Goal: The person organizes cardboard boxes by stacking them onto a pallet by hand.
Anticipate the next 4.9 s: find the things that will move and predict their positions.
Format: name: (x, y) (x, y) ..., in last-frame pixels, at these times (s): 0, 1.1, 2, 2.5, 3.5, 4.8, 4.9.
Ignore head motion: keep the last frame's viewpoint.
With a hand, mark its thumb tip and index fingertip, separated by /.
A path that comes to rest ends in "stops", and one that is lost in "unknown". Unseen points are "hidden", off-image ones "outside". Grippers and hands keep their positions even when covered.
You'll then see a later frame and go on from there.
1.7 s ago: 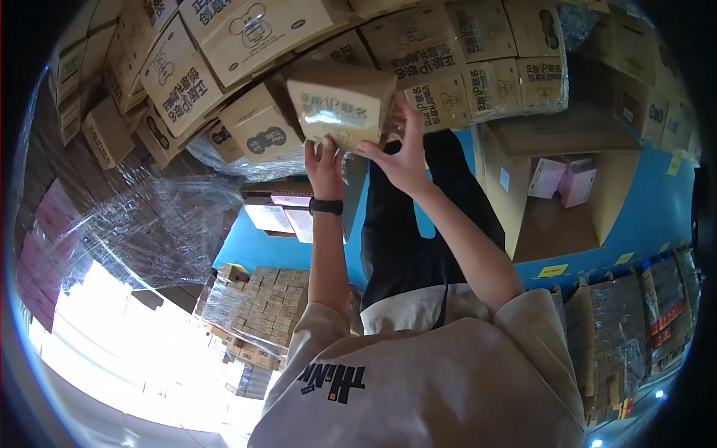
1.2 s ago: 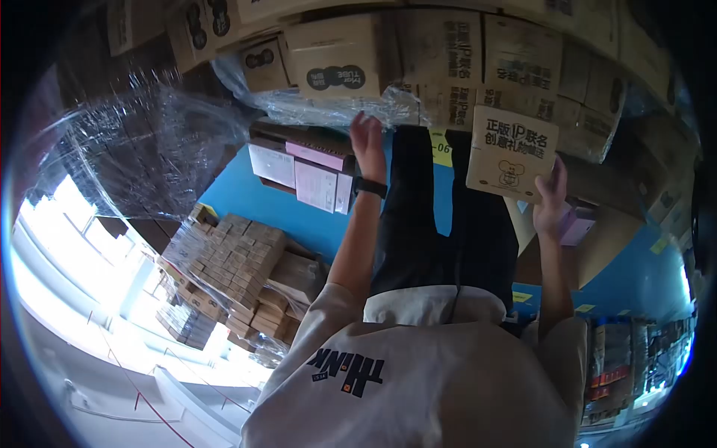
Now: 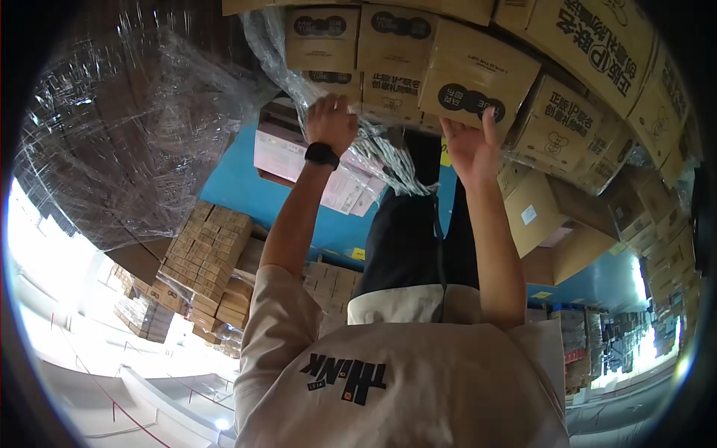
cardboard box with black logo: (476, 78) (438, 98) (349, 102) (325, 97) (332, 102) stops
cardboard box with black logo: hidden (485, 77) (485, 77) (485, 77) (469, 67) (393, 109) (397, 109)
left hand: (350, 113)/(345, 99) (384, 101)/(387, 85) (328, 105)/(322, 96) (329, 101)/(292, 87) (460, 81)/(431, 55) (413, 136)/(402, 111) (421, 128)/(415, 98)
right hand: (490, 110)/(477, 94) (432, 137)/(435, 126) (369, 126)/(397, 92) (348, 119)/(367, 91) (481, 91)/(485, 88) (429, 131)/(432, 120) (464, 130)/(464, 120)

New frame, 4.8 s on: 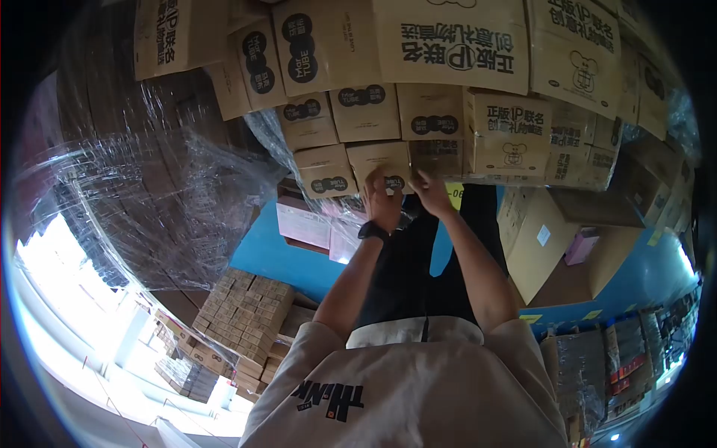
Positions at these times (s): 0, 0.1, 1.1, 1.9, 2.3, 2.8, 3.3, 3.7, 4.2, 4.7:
cardboard box with bear print: (507, 134) (507, 134) (455, 183) (443, 171) stops
cardboard box with bear print: hidden hidden (497, 117) (497, 117) (497, 117) (497, 117) (490, 112) (488, 110) (494, 118) (488, 174)
left hand: (397, 188)/(382, 168) (399, 179)/(387, 155) (437, 201)/(427, 181) (417, 161)/(405, 144) (403, 188)/(413, 191) (474, 191)/(462, 182) (473, 119)/(457, 113) (474, 124)/(460, 117) (492, 122)/(471, 109) (478, 198)/(467, 183)
right hand: (412, 180)/(415, 170) (441, 170)/(442, 162) (472, 199)/(487, 185) (461, 160)/(472, 154) (459, 176)/(469, 174) (611, 243)/(605, 232) (607, 390)/(599, 394) (606, 381)/(600, 380) (519, 162)/(543, 135) (520, 193)/(527, 173)

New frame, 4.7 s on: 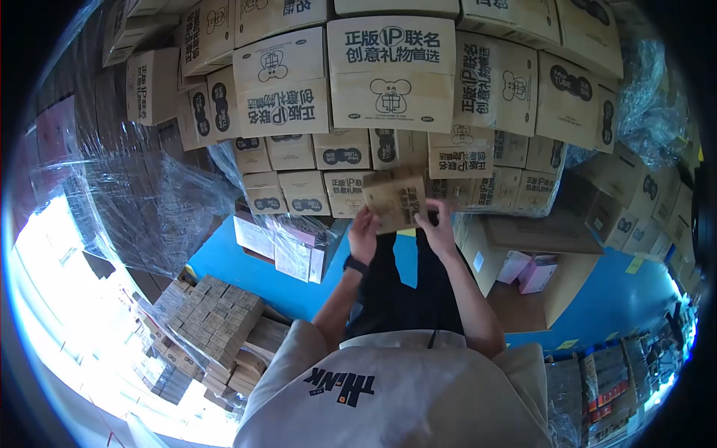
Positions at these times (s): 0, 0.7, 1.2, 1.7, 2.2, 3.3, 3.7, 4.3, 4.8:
cardboard box with bear print: (395, 199) (405, 197) (412, 195) stops
cardboard box with bear print: (460, 151) (460, 151) (462, 154) (480, 215) (477, 203) (460, 199) stops
cardboard box with bear print: (392, 75) (392, 75) (392, 75) (392, 75) (392, 75) (382, 66) (459, 160) (493, 193) (504, 197)
left hand: (377, 220)/(371, 206) (394, 201)/(391, 185) (441, 160)/(433, 143) (442, 226)/(444, 217) (420, 183)/(423, 177) (383, 127)/(337, 98) (430, 189)/(419, 162) (466, 199)/(469, 188) (251, 185)/(244, 177)
right hand: (418, 217)/(429, 198) (445, 203)/(462, 185) (480, 166)/(492, 156) (498, 231)/(506, 216) (490, 193)/(498, 173) (411, 125)/(463, 108) (504, 220)/(523, 190) (527, 209)/(526, 204) (525, 198)/(534, 189)

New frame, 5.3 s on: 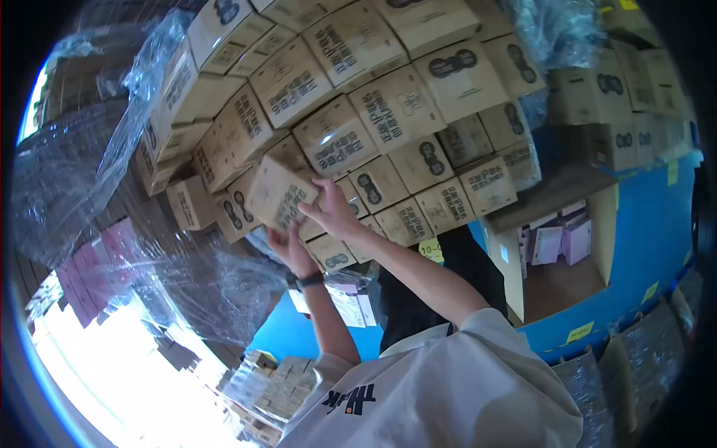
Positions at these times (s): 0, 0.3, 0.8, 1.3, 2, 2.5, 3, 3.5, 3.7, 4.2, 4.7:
cardboard box with bear print: (280, 196) (399, 218) (478, 136) (469, 146) stops
cardboard box with black logo: (513, 65) (513, 65) (513, 65) (513, 65) (513, 65) (513, 65) (534, 103) (526, 170) (526, 163) (529, 170) (529, 170)
cardboard box with black logo: (460, 78) (460, 78) (460, 78) (460, 78) (460, 78) (460, 78) (460, 78) (460, 78) (460, 78) (461, 80) (531, 123)
left hand: (292, 222)/(274, 222) (406, 272)/(387, 256) (454, 177)/(443, 156) (462, 178)/(450, 163) (456, 189)/(457, 167) (449, 186)/(451, 170) (451, 188)/(453, 174) (450, 191)/(452, 178) (450, 190)/(451, 178) (458, 148)/(461, 127) (448, 127)/(438, 94)
right hand: (302, 209)/(315, 182) (432, 213)/(438, 195) (500, 150)/(505, 144) (491, 145)/(494, 129) (497, 143)/(502, 139) (531, 105)/(534, 108) (535, 120)/(553, 122) (528, 186)/(550, 174) (521, 174)/(546, 149) (481, 88)/(489, 92) (554, 135)/(557, 128)

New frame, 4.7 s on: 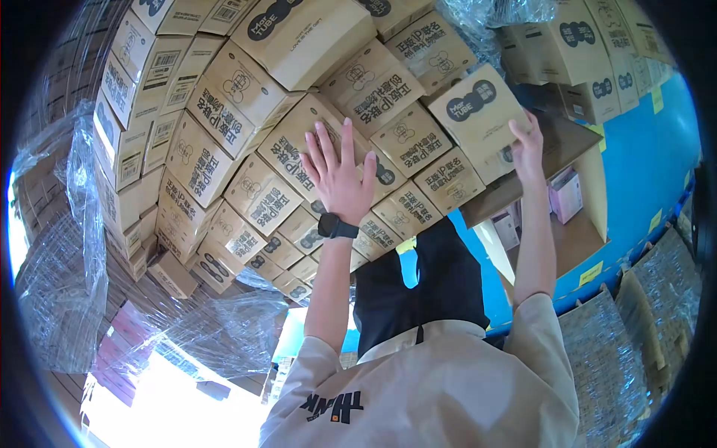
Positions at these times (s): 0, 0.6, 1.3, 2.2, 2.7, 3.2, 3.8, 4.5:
cardboard box with black logo: (479, 112) (497, 96) (490, 92) (457, 106) (457, 106) (457, 106) hidden hidden
left hand: (370, 156)/(347, 122) (370, 156)/(347, 124) (389, 162)/(382, 138) (447, 167)/(446, 145) (252, 387)/(246, 400) (247, 311)/(248, 304) (214, 288)/(221, 285) (177, 295)/(177, 289)
right hand: (513, 120)/(516, 105) (534, 114)/(531, 105) (517, 103)/(520, 93) (504, 99)/(507, 90) (441, 188)/(443, 177) (339, 228)/(338, 218) (240, 285)/(248, 270) (183, 301)/(186, 270)

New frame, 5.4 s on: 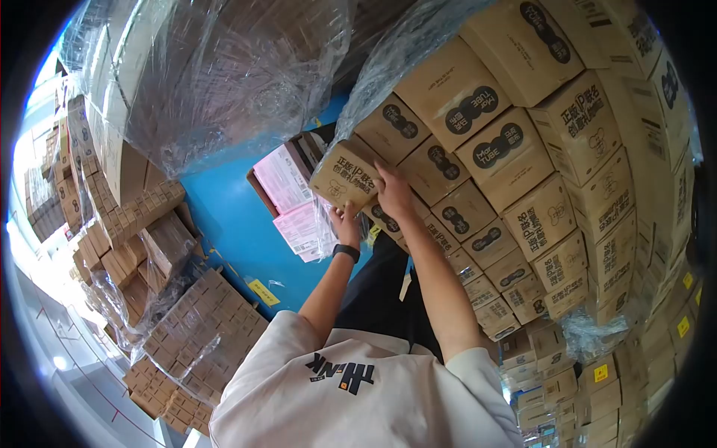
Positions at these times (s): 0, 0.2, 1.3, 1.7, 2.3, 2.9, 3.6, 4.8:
cardboard box with bear print: (345, 176) (349, 174) (348, 173) (348, 173) (348, 173) (348, 173) (367, 184) (357, 178)
cardboard box with black logo: (521, 50) (521, 50) (523, 42) (473, 72) (379, 168) (389, 130) (393, 145) (388, 141)
left hand: (349, 201)/(342, 200) (346, 201)/(336, 197) (440, 81)/(404, 61) (444, 65)/(418, 50) (356, 204)/(350, 186) (381, 161)/(379, 147) (371, 136)/(352, 122) (369, 129)/(363, 115)
right hand: (377, 179)/(378, 162) (386, 185)/(394, 163) (501, 96)/(524, 59) (459, 148)/(460, 113) (422, 209)/(421, 184) (390, 182)/(404, 152) (384, 186)/(401, 178) (410, 187)/(414, 174)

